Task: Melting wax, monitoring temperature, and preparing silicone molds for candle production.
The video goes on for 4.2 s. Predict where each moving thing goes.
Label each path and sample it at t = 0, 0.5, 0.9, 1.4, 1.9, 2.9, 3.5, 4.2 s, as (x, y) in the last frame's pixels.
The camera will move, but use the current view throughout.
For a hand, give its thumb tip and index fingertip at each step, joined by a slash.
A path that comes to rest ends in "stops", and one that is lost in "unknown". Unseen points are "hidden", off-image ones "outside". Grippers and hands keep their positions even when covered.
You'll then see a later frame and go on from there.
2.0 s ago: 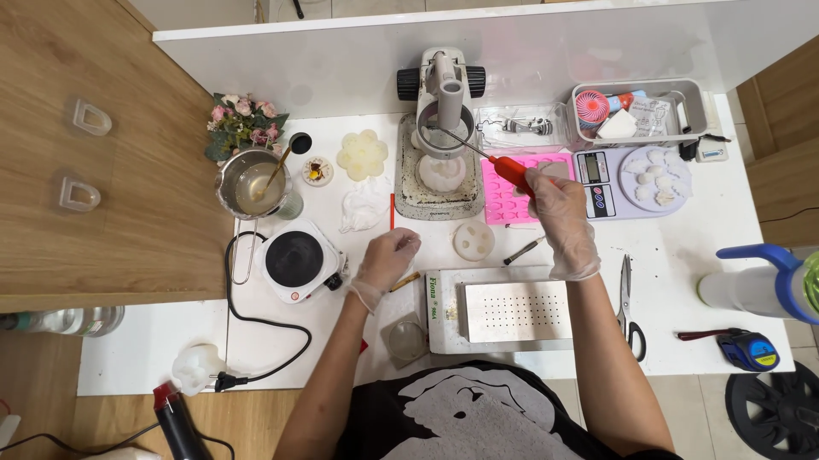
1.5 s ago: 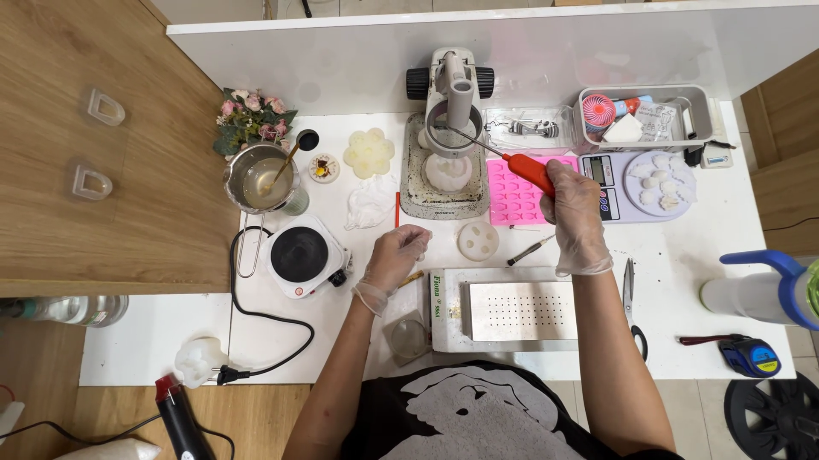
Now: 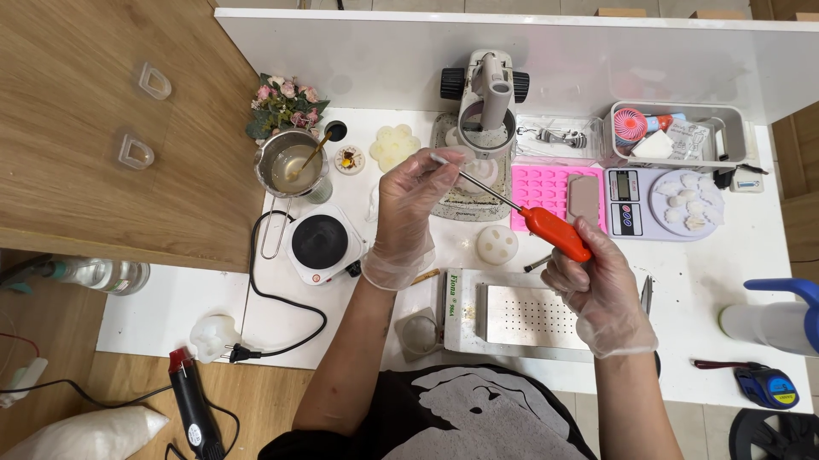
red digital probe thermometer: (539, 220) (541, 220) (544, 221) (556, 200) (534, 177) (536, 175) (535, 176) (560, 224)
left hand: (453, 172)/(459, 157) (453, 175)/(460, 166) (449, 174)/(455, 161) (429, 172)/(436, 151) (393, 205)/(403, 190) (389, 209)/(398, 199) (390, 209)/(398, 199) (429, 165)/(441, 144)
right hand: (587, 218)/(569, 236) (592, 221)/(564, 229) (593, 222)/(570, 231) (601, 209)/(581, 221) (549, 190)/(551, 182) (556, 207)/(540, 175) (557, 207)/(547, 177) (580, 262)/(592, 217)

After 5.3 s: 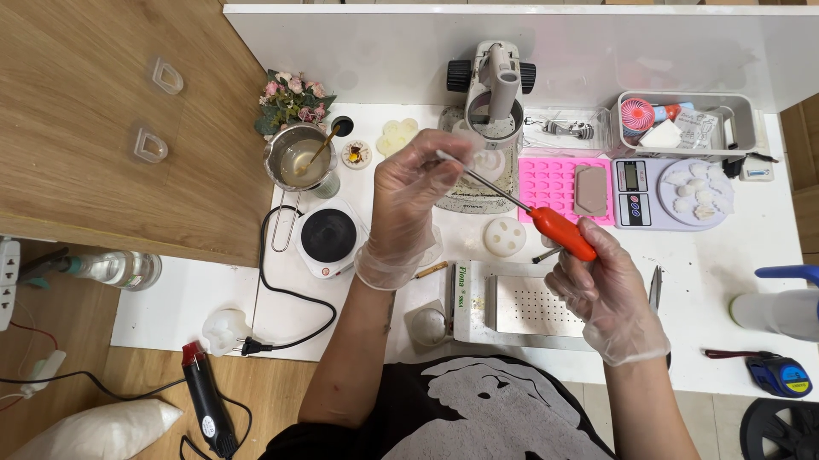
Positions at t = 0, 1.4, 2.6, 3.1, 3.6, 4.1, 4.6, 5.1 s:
red digital probe thermometer: (545, 220) (539, 224) (558, 181) (545, 168) (546, 163) (532, 163) (538, 165) (545, 165)
left hand: (462, 166)/(466, 154) (448, 174)/(462, 155) (386, 202)/(389, 185) (378, 214)/(380, 202) (376, 217)/(380, 206) (378, 219)/(382, 209) (380, 219)/(384, 209) (384, 220)/(389, 210)
right hand: (592, 218)/(557, 242) (579, 224)/(554, 237) (587, 190)/(570, 196) (563, 178)/(560, 178) (553, 174)/(560, 173) (545, 175)/(552, 170) (549, 188)/(562, 164) (554, 200)/(563, 160)

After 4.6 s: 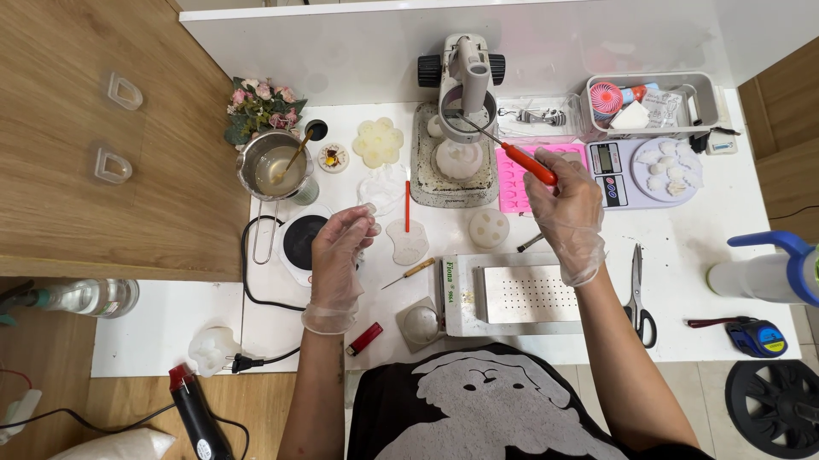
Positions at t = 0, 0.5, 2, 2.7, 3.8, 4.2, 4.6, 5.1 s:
red digital probe thermometer: (517, 155) (524, 154) (520, 154) (519, 155) (519, 156) (523, 178) (498, 217) (499, 220)
left hand: (362, 222)/(366, 211) (366, 223)/(371, 212) (368, 225)/(373, 216) (370, 224)/(375, 215) (371, 226)/(376, 215) (388, 219)/(392, 206) (421, 186)/(424, 170) (425, 190)/(429, 184)
right hand: (529, 177)/(540, 152) (535, 189)/(541, 148) (532, 189)/(538, 147) (531, 190)/(537, 149) (532, 171)/(537, 162) (559, 183)/(548, 199) (543, 215)/(513, 234) (541, 216)/(511, 233)

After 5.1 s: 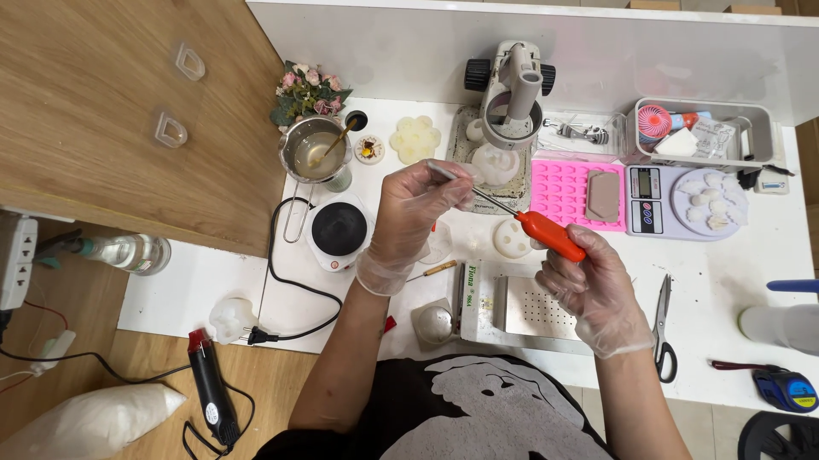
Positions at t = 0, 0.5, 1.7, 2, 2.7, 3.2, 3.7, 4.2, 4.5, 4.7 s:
red digital probe thermometer: (534, 225) (542, 223) (580, 214) (580, 212) (599, 209) (601, 206) (606, 212) (618, 207) (620, 209) (612, 210)
left hand: (465, 184)/(469, 180) (463, 185)/(468, 179) (471, 205)/(470, 167) (449, 189)/(456, 175) (474, 195)/(467, 185) (489, 200)/(484, 182) (489, 210)/(484, 204) (485, 206)/(490, 182) (486, 208)/(487, 187) (496, 208)/(498, 198)
right hand: (577, 227)/(542, 241) (591, 224)/(561, 238) (637, 229)/(608, 222) (634, 242)/(629, 209) (639, 249)/(652, 205) (642, 241)/(656, 190) (674, 230)/(655, 218) (682, 224)/(666, 218) (689, 217)/(669, 219) (685, 210)/(664, 226)

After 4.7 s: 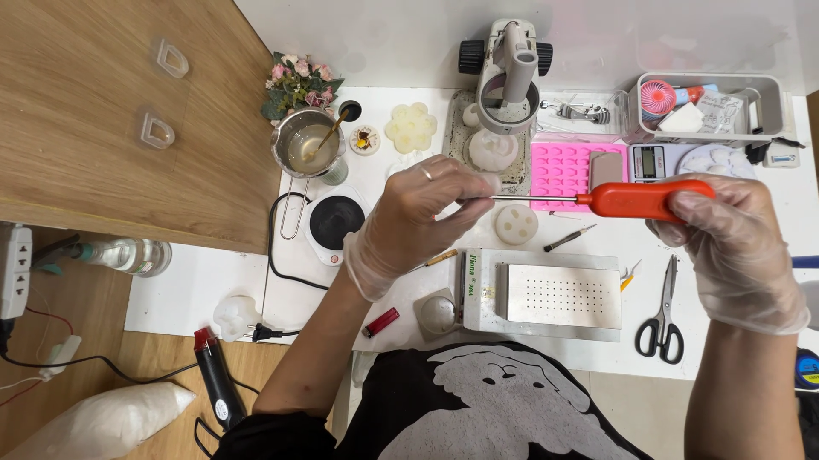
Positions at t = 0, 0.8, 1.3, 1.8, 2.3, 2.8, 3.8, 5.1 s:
red digital probe thermometer: (609, 199) (619, 198) (607, 194) (607, 202) (610, 193) (598, 198) (614, 193) (523, 235)
left hand: (488, 202)/(490, 191) (489, 208)/(494, 180) (491, 194)/(491, 185) (485, 194)/(492, 186) (487, 196)/(486, 174) (485, 204)/(486, 193) (493, 216)/(486, 160) (467, 169)/(480, 163)
right hand: (685, 196)/(663, 213) (695, 191)/(683, 227) (668, 209)/(655, 194) (670, 228)/(671, 203) (676, 195)/(655, 201) (667, 192)/(653, 219) (687, 193)/(665, 210) (561, 240)/(514, 261)

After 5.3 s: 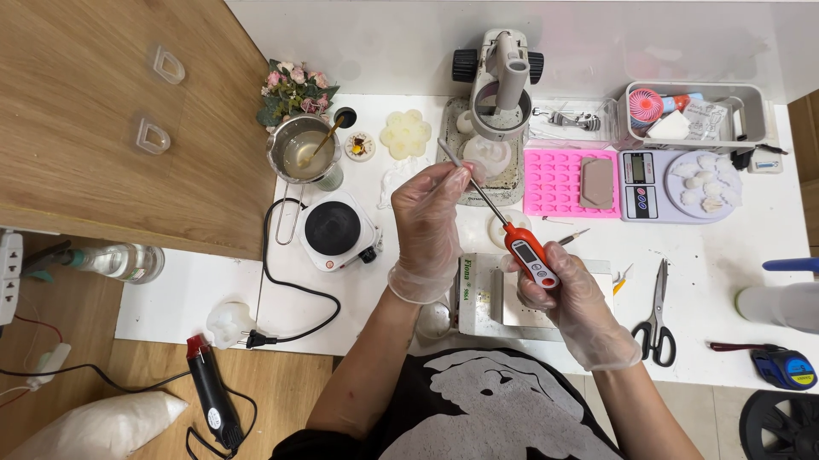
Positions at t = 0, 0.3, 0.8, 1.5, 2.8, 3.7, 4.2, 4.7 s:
red digital probe thermometer: (517, 240) (518, 244) (524, 247) (521, 244) (514, 239) (481, 258) (357, 204) (330, 161)
left hand: (460, 175)/(470, 168) (459, 175)/(470, 168) (463, 179)/(476, 170) (466, 178)/(483, 174) (458, 174)/(470, 168) (395, 199)/(421, 188) (282, 236)/(316, 206) (240, 262)/(261, 235)
right hand: (556, 243)/(511, 271) (550, 240)/(516, 281) (553, 242)/(531, 283) (566, 245)/(513, 272) (530, 272)/(524, 244) (522, 248)/(488, 288) (372, 207)/(373, 191) (335, 173)/(336, 146)

